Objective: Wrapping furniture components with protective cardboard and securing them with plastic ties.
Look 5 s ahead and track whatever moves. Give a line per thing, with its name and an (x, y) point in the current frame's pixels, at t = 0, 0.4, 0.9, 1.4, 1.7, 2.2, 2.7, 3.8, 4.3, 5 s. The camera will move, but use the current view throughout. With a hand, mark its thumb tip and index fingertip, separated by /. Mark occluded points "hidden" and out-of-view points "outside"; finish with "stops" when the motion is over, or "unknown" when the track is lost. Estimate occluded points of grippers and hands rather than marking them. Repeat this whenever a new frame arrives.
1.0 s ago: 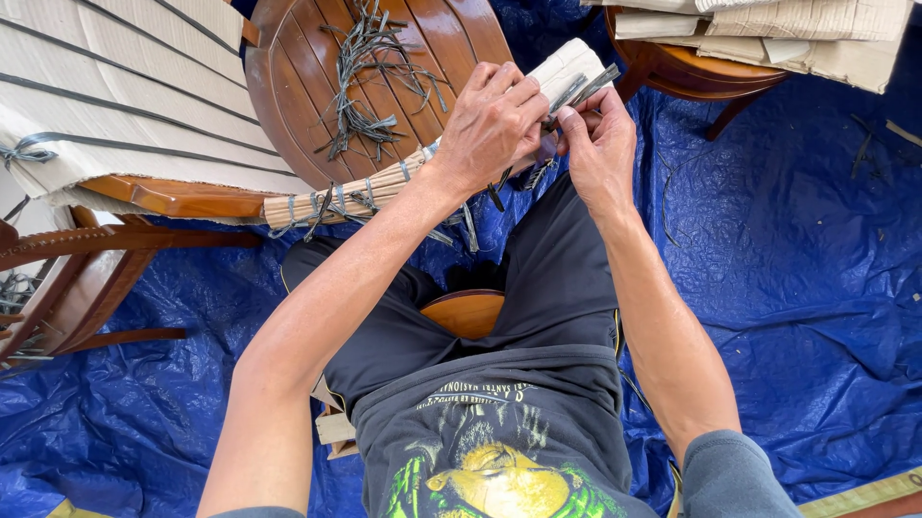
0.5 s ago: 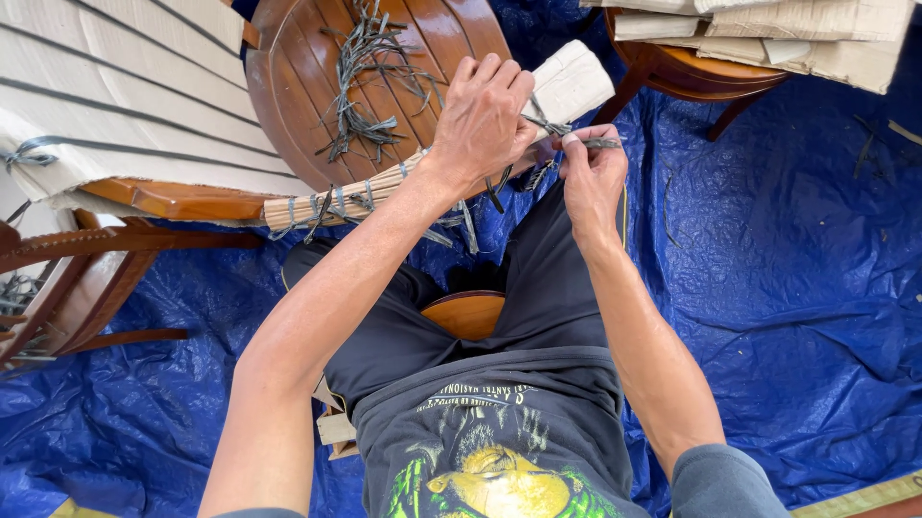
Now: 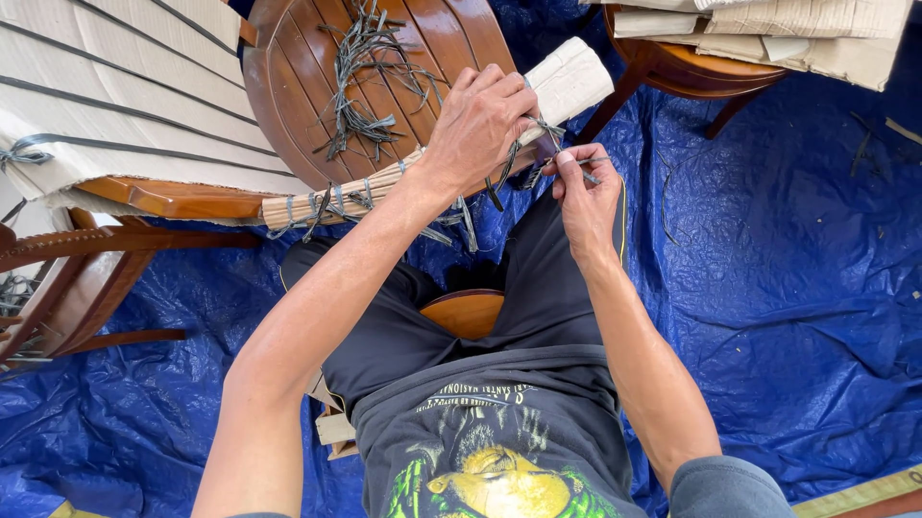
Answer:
bundle of gray plastic ties: (357, 72) (357, 72) (357, 72) (350, 64) (361, 58) outside (349, 5) (357, 14) (360, 17) (384, 40)
gray plastic tie: (549, 137) (546, 131) (524, 91) stops
left hand: (530, 120)/(525, 115) (528, 114)/(523, 112) (346, 50)/(338, 34) (356, 99)/(355, 99) (377, 111)/(358, 97) (351, 19)/(334, 13) (347, 23)/(345, 11) (366, 33)/(365, 17) (368, 33)/(367, 20) (372, 49)/(374, 32)
right hand: (562, 151)/(561, 158) (568, 157)/(567, 163) (522, 45)/(520, 38) (386, 62)/(407, 71) (388, 62)/(410, 73) (409, 53)/(421, 48) (421, 21)/(423, 26) (405, 44)/(410, 25) (406, 38)/(419, 45) (433, 3)/(447, 26)

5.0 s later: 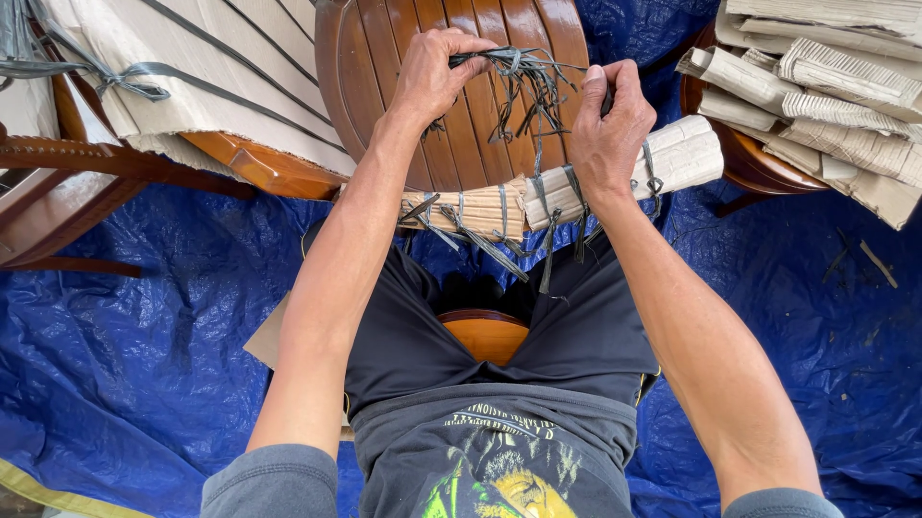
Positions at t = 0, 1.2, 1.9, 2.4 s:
bundle of gray plastic ties: (511, 69) (470, 80) (525, 110) (525, 110)
gray plastic tie: (585, 72) (763, 215) (628, 244) (616, 236)
left hand: (486, 66)/(495, 51) (471, 67)/(464, 50) (688, 201)/(667, 129) (672, 201)/(680, 124)
right hand: (594, 66)/(594, 89) (759, 252)/(733, 251) (633, 253)/(619, 256) (615, 243)/(601, 248)

